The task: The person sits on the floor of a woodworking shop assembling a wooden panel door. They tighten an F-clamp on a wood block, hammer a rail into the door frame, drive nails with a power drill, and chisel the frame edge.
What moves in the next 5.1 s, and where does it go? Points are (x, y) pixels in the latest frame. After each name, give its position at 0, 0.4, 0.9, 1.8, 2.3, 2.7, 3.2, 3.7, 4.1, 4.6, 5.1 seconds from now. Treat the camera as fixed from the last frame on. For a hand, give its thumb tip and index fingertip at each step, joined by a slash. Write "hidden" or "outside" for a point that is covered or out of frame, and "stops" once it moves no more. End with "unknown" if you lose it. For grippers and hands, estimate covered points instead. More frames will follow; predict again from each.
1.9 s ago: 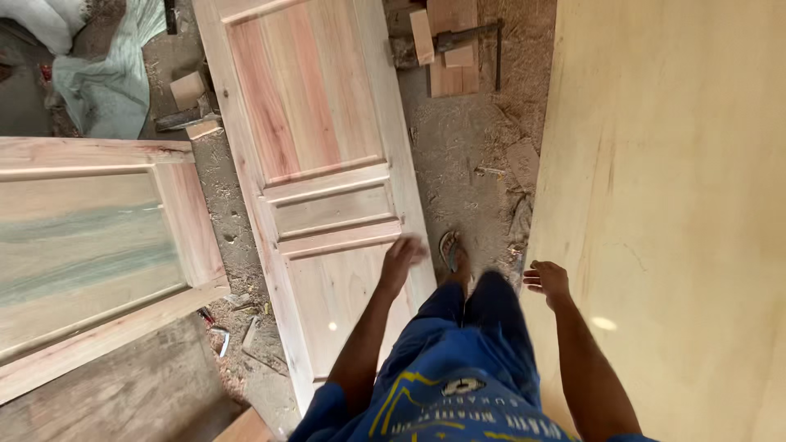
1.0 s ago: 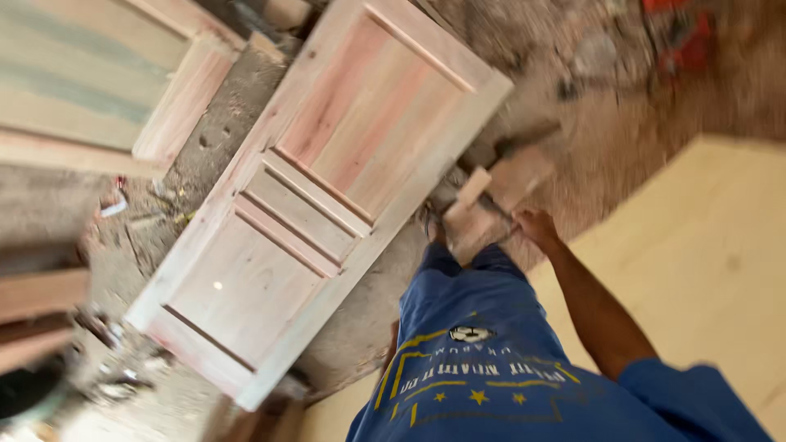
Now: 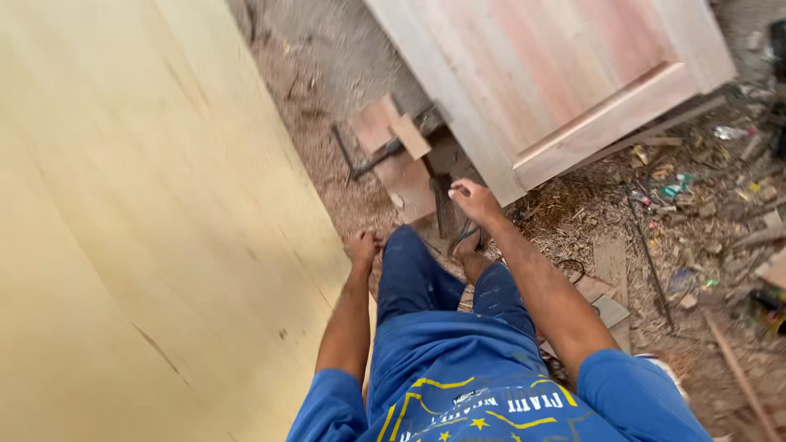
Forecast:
wooden panel door: (559, 68) (559, 68) (559, 68) (559, 68) (548, 79) (546, 90) (571, 30) (552, 24) (562, 59) (563, 63) (528, 42)
long metal screw clamp: (393, 146) (393, 146) (380, 160) (395, 156) (401, 154) (403, 156) (403, 157) (401, 154) (406, 154) (410, 155) (422, 152)
thick wood block: (410, 136) (391, 133) (391, 143) (408, 135) (421, 144) stops
left hand: (375, 219)/(380, 225) (355, 164)/(354, 171) (330, 147)/(340, 153) (362, 160)/(345, 164) (390, 132)/(378, 125) (393, 136)/(380, 126) (394, 133)/(387, 128) (394, 132)/(387, 129) (386, 141)/(385, 144) (382, 148)/(383, 152) (389, 141)/(385, 148)
right hand: (449, 192)/(453, 182) (385, 155)/(384, 122) (379, 142)/(368, 121) (401, 141)/(391, 120) (418, 109)/(422, 76) (408, 109)/(407, 78) (578, 157)/(583, 156) (567, 143)/(570, 142) (599, 132)/(599, 129) (607, 121)/(605, 120) (601, 108)/(595, 114)

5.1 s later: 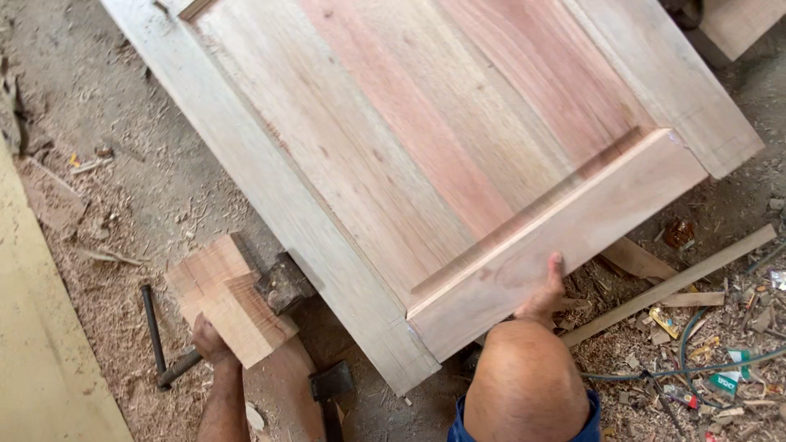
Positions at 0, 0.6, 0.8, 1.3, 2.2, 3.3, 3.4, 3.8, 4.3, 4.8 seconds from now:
wooden panel door: (442, 153) (440, 92) (456, 136) (448, 192) (463, 200) (300, 335) stops
long metal screw clamp: (224, 338) (227, 321) (232, 317) (234, 316) (268, 315) (279, 311) (284, 304) (277, 305) (272, 315) (259, 326)
left hand: (219, 292)/(218, 301) (205, 288)/(216, 292) (215, 284)/(228, 298) (224, 292)/(232, 296) (255, 293)/(262, 302) (197, 410)/(203, 405) (193, 412)/(194, 406) (245, 413)/(241, 415) (141, 319)/(164, 329) outside/(153, 435)
right hand: (556, 258)/(548, 260) (565, 224)/(555, 215) (566, 223)/(561, 213) (537, 244)/(533, 235) (531, 265)/(561, 276) (265, 320)/(256, 271) (261, 322)/(252, 274) (249, 323)/(247, 275) (248, 328)/(251, 278) (259, 324)/(258, 276)

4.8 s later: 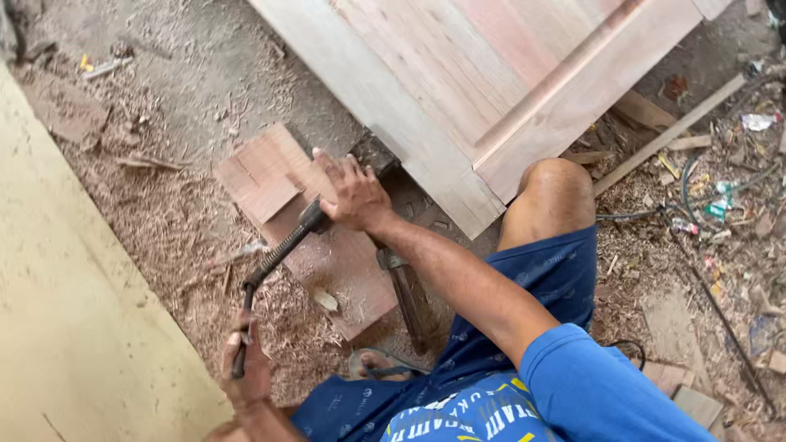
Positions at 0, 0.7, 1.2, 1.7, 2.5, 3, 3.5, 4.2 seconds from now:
long metal screw clamp: (314, 216) (317, 213) (318, 219) (311, 225) (315, 214) (323, 206) (334, 208) (313, 218)
left hand: (218, 338)/(231, 322) (300, 308)/(295, 310) (179, 202)/(201, 211) (139, 223)/(184, 221) (179, 332)/(214, 329) (280, 336)/(269, 342) (295, 297)/(285, 301) (151, 211)/(190, 219)
right hand: (321, 205)/(320, 151) (325, 198)/(323, 145) (325, 199)/(323, 147) (319, 206)/(321, 154) (324, 197)/(324, 143) (325, 193)/(322, 141) (335, 193)/(328, 139) (325, 199)/(325, 149)

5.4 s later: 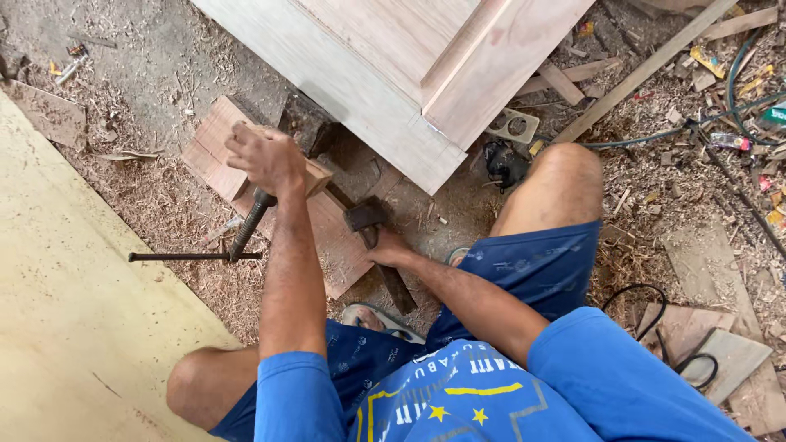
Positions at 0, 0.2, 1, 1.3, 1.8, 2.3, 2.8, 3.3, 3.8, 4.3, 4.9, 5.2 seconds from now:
hammer with wooden handle: (381, 248) (383, 252) (497, 179) (523, 175) (650, 293) (521, 217) (522, 166) (509, 158) (505, 162) (703, 268) (688, 123) (610, 119)
left hand: (265, 137)/(234, 123) (262, 136)/(238, 128) outside outside (474, 4)/outside outside outside (466, 3)/outside (464, 8)/outside outside outside outside
right hand: (357, 252)/(365, 233) (351, 257)/(357, 259) (456, 174)/(466, 165) (496, 176)/(505, 182) (631, 291)/(638, 289) (496, 233)/(496, 237) (480, 187)/(481, 182) (479, 168)/(488, 171) (480, 187)/(511, 174) (708, 251)/(702, 261) (639, 118)/(641, 119) (566, 145)/(570, 140)

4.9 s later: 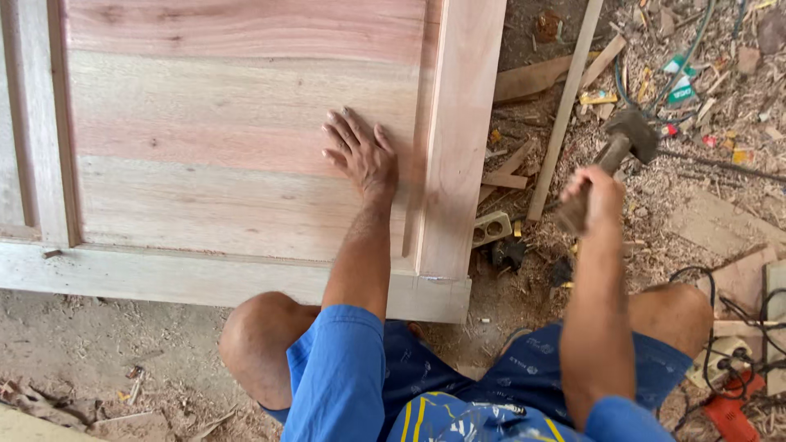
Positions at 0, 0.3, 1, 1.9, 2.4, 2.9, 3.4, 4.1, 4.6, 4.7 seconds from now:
hammer with wooden handle: (608, 166) (548, 183) (649, 256) (500, 287) (505, 275) (529, 239) (572, 152) (531, 95) (570, 88) (520, 73)
right hand: (569, 164)/(570, 158) (529, 206)/(529, 195) (612, 269)/(612, 271) (486, 317)/(489, 317) (493, 303)/(496, 304) (514, 264)/(519, 260) (546, 164)/(546, 165) (511, 124)/(510, 127) (531, 93)/(529, 98) (510, 98)/(508, 106)

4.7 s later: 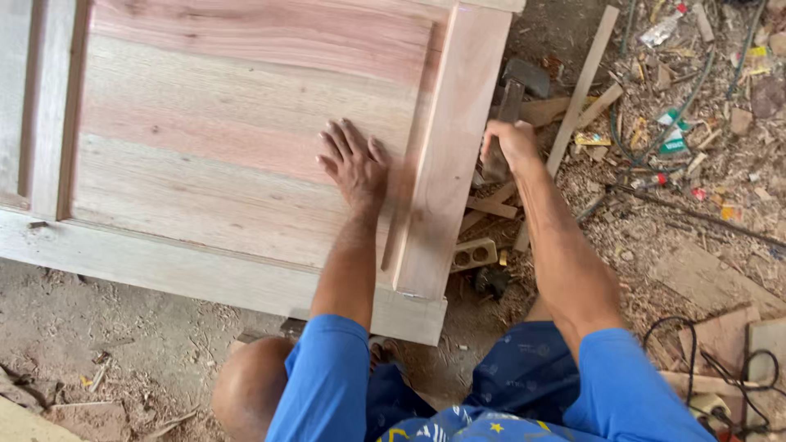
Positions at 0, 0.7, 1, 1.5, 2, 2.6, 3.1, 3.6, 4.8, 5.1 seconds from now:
long metal screw clamp: (292, 329) (292, 329) (292, 329) (292, 329) (285, 357) (282, 374) (290, 389) (289, 382) (308, 341) (329, 316)
thick wood block: hidden (283, 383) (283, 383) (283, 383) (283, 383) (269, 389) (282, 362) (294, 339) (300, 338) (308, 335)
hammer with wooden handle: (511, 110) (439, 131) (428, 130) (410, 132) (405, 141) (388, 208) (388, 208) (388, 208) (388, 208) hidden
left hand: (372, 139)/(341, 120) (369, 131)/(334, 109) (380, 139)/(339, 102) (316, 289)/(319, 284) outside outside outside outside outside (355, 418)/(355, 425)
right hand: (502, 133)/(500, 140) (407, 151)/(433, 147) (405, 136)/(426, 138) (395, 137)/(414, 133) (394, 149)/(408, 145) (265, 388)/(263, 363) (249, 373)/(249, 351) (259, 351)/(259, 335) (263, 351)/(262, 337) (271, 338)/(272, 326)

